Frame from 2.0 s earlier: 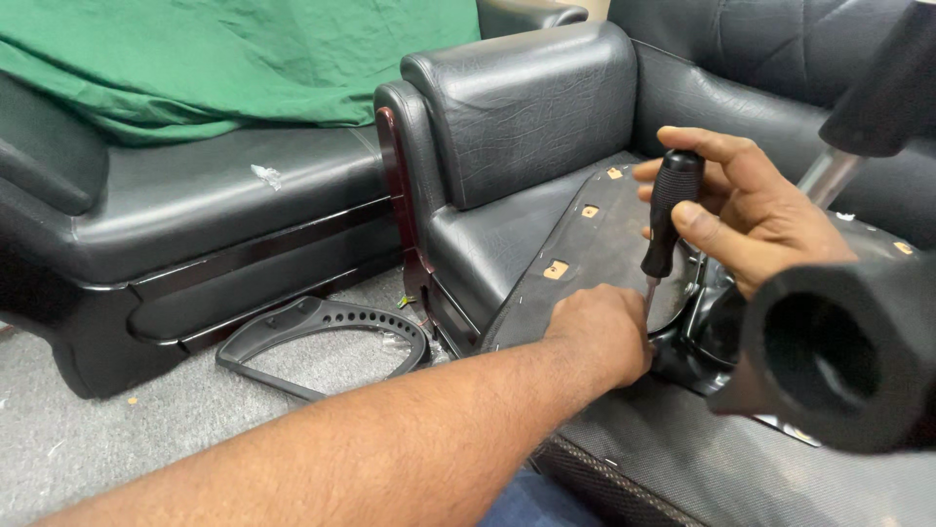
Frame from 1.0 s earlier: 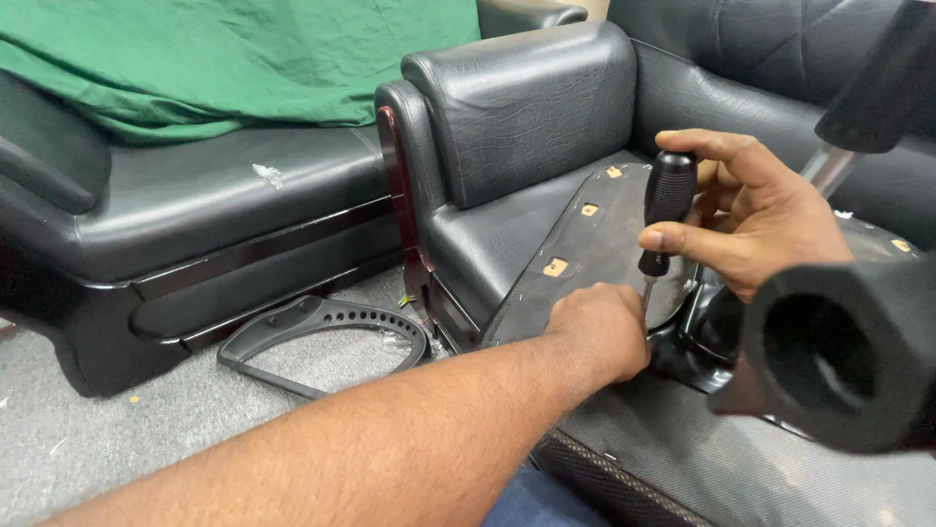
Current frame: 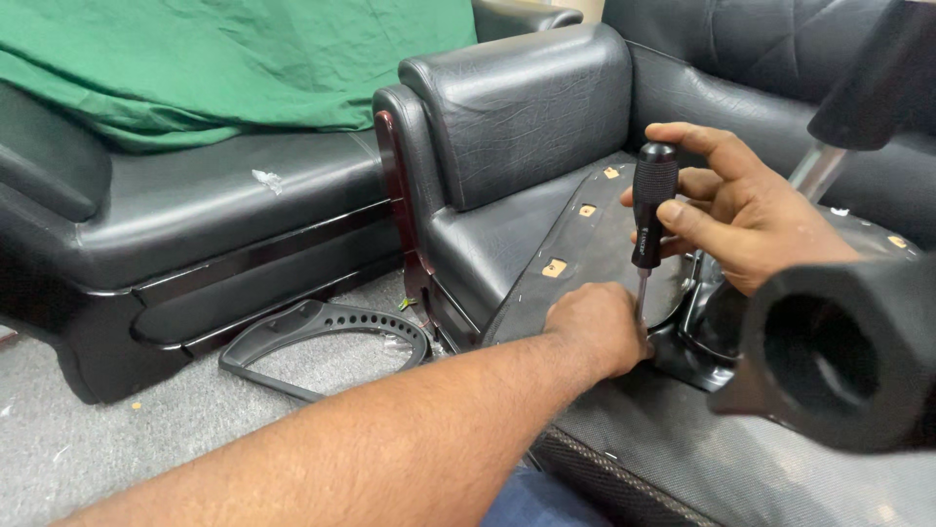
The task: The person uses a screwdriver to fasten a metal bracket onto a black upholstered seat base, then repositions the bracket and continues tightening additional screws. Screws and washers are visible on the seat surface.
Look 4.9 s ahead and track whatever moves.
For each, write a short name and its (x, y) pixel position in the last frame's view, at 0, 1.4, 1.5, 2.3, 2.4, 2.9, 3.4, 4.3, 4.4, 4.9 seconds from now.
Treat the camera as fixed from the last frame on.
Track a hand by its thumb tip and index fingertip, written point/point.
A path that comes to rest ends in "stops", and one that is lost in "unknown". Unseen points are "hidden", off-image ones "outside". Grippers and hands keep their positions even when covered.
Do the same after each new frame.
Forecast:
black-handled screwdriver: (651, 217) (660, 217) (660, 217) (670, 214) (663, 213) (656, 214) (654, 210) (665, 214) (668, 211) (660, 215)
left hand: (647, 348)/(629, 327) (643, 343)/(633, 327) (641, 348)/(636, 337) (648, 337)/(628, 315) (648, 342)/(629, 316) (629, 331)/(625, 317) (627, 338)/(624, 319) (642, 341)/(627, 313) (647, 344)/(628, 316) (650, 340)/(625, 316)
right hand: (664, 212)/(652, 130) (672, 214)/(655, 128) (668, 220)/(658, 139) (660, 232)/(668, 139) (663, 230)/(656, 129) (657, 239)/(644, 124) (659, 238)/(660, 131) (700, 198)/(672, 124) (693, 198)/(672, 131) (668, 218)/(652, 127)

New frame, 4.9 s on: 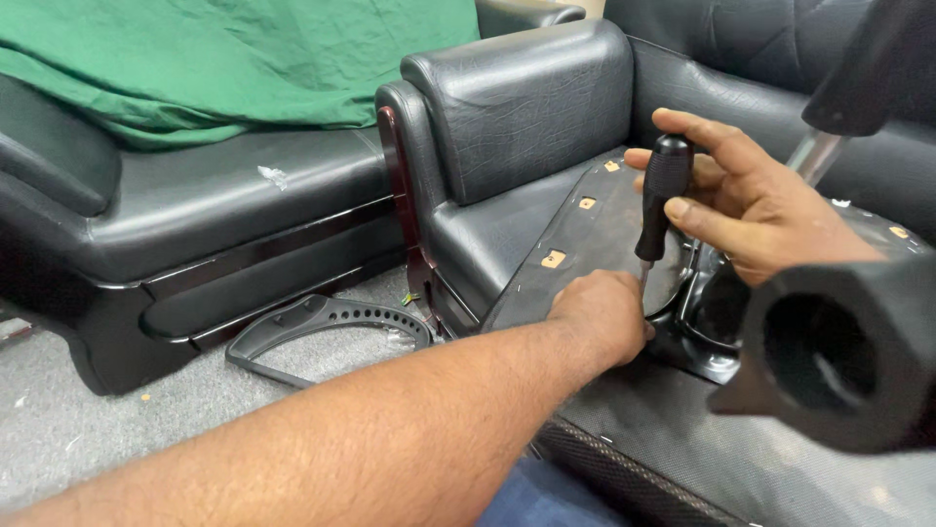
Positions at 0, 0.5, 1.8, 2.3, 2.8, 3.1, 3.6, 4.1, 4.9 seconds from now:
left hand: (653, 333)/(628, 309) (642, 338)/(622, 310) (644, 342)/(628, 304) (641, 343)/(626, 313) (649, 341)/(623, 304) (646, 338)/(626, 305) (653, 341)/(622, 312) (634, 328)/(626, 307) (625, 331)/(618, 307)
right hand: (668, 209)/(650, 118) (666, 224)/(654, 130) (672, 202)/(654, 114) (654, 218)/(649, 127) (666, 226)/(658, 124) (684, 204)/(666, 120) (673, 208)/(670, 116) (668, 200)/(663, 109) (665, 206)/(663, 132)

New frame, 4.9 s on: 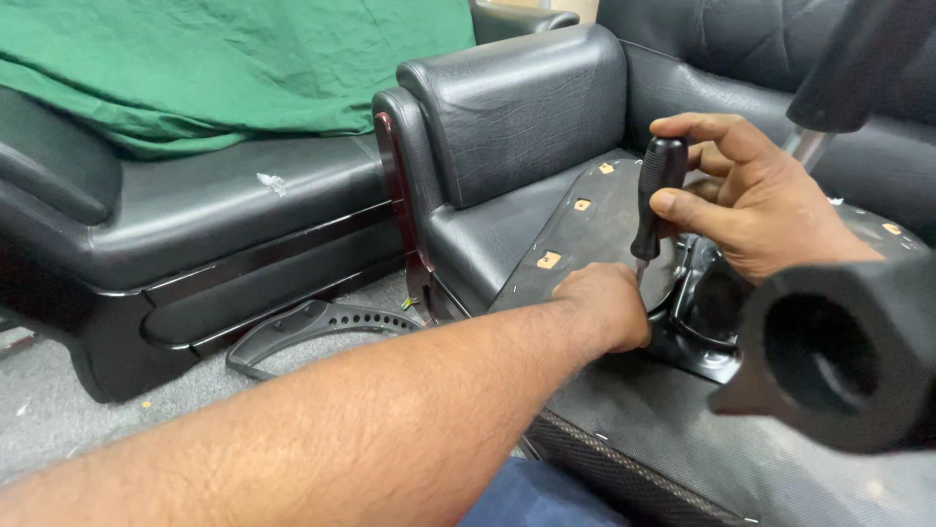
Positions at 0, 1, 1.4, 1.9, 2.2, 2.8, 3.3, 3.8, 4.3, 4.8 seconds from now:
right hand: (661, 205)/(658, 132) (659, 202)/(656, 118) (660, 208)/(657, 124) (663, 204)/(664, 125) (669, 206)/(653, 111) (667, 206)/(648, 116) (666, 205)/(659, 103) (660, 205)/(649, 121) stops

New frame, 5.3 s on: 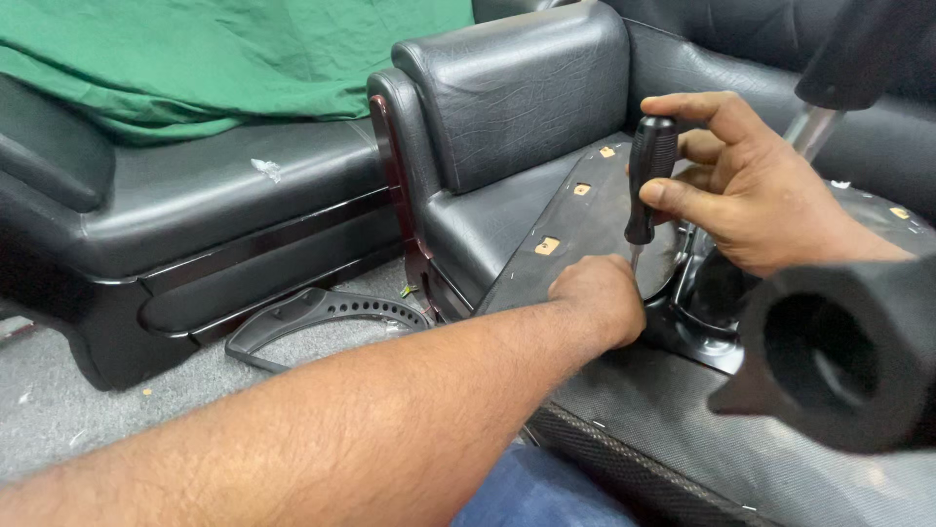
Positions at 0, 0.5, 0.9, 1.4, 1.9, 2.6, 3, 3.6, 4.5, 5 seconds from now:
black-handled screwdriver: (646, 189) (655, 190) (665, 187) (665, 192) (651, 193) (653, 191) (648, 192) (640, 197) (657, 191) (650, 196)
left hand: (618, 318)/(614, 302) (641, 312)/(629, 275) (617, 319)/(618, 303) (617, 318)/(618, 304) (621, 311)/(617, 295) (617, 316)/(617, 301) (621, 314)/(618, 302) (623, 318)/(613, 300) (637, 318)/(618, 294) (613, 317)/(613, 304)
right hand: (650, 192)/(646, 106) (670, 178)/(669, 98) (649, 186)/(689, 121) (658, 177)/(662, 116) (666, 173)/(649, 113) (656, 185)/(667, 113) (669, 177)/(648, 118) (651, 188)/(634, 121) (640, 185)/(639, 114) (654, 187)/(645, 121)

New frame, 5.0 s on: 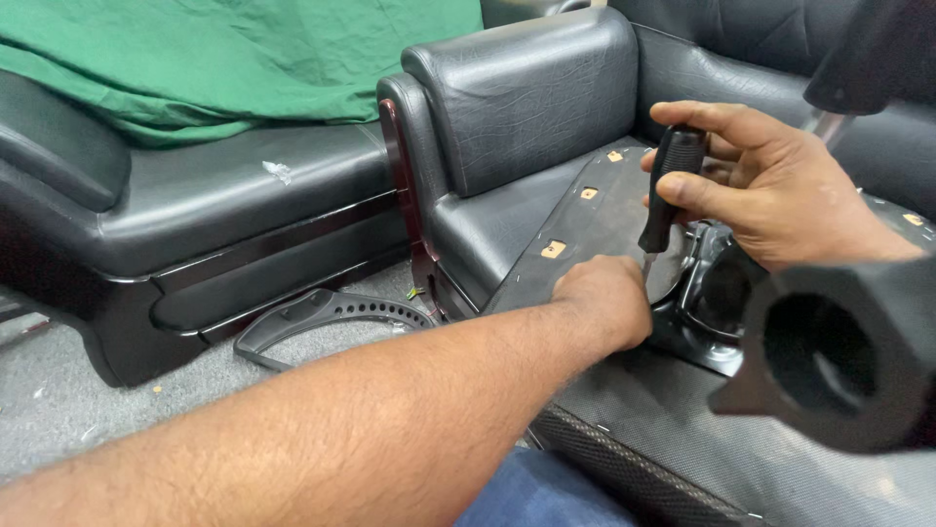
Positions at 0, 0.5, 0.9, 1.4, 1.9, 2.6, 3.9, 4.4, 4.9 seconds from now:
right hand: (672, 188)/(663, 119) (667, 184)/(648, 117) (676, 185)/(656, 112) (683, 193)/(661, 108) (674, 192)/(661, 103) (680, 181)/(660, 104) (675, 171)/(655, 110) (691, 166)/(665, 114) (681, 166)/(656, 111)

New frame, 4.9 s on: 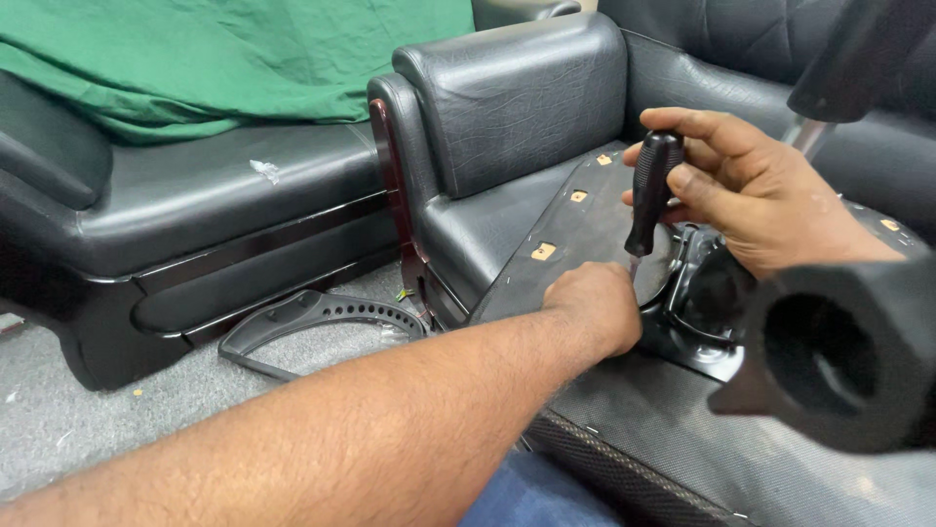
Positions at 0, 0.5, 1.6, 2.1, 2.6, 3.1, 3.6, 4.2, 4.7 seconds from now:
left hand: (616, 317)/(614, 302) (613, 326)/(614, 310) (634, 326)/(615, 306) (614, 331)/(615, 318) (615, 326)/(614, 308) (637, 326)/(621, 312) (629, 331)/(611, 309) (626, 335)/(612, 309) (610, 327)/(615, 311)
right hand: (667, 178)/(643, 124) (668, 187)/(654, 104) (664, 198)/(636, 120) (651, 202)/(648, 133) (645, 198)/(638, 132) (675, 174)/(647, 122) (667, 187)/(653, 135) (663, 191)/(643, 116) (664, 196)/(655, 135)

